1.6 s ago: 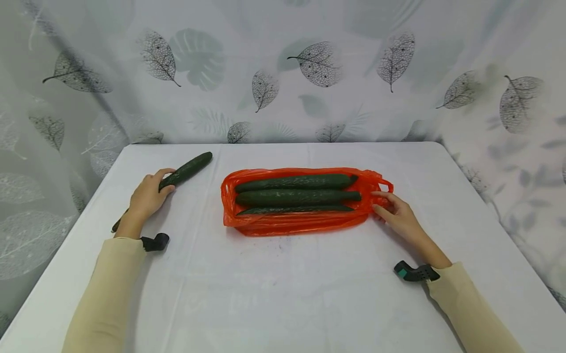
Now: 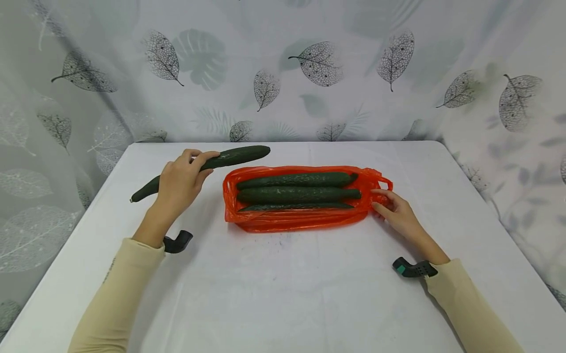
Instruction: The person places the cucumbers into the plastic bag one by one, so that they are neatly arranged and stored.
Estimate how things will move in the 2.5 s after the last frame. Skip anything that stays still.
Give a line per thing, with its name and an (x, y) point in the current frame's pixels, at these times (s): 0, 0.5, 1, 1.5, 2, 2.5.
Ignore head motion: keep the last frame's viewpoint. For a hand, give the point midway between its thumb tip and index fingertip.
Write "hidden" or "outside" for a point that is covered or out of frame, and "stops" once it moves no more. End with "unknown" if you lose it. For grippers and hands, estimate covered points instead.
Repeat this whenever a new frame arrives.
dark green cucumber: (198, 165) (221, 166) (253, 169) (283, 177) (290, 183) (295, 184)
left hand: (217, 162) (237, 166) (269, 170) (295, 175) (305, 183) (309, 182)

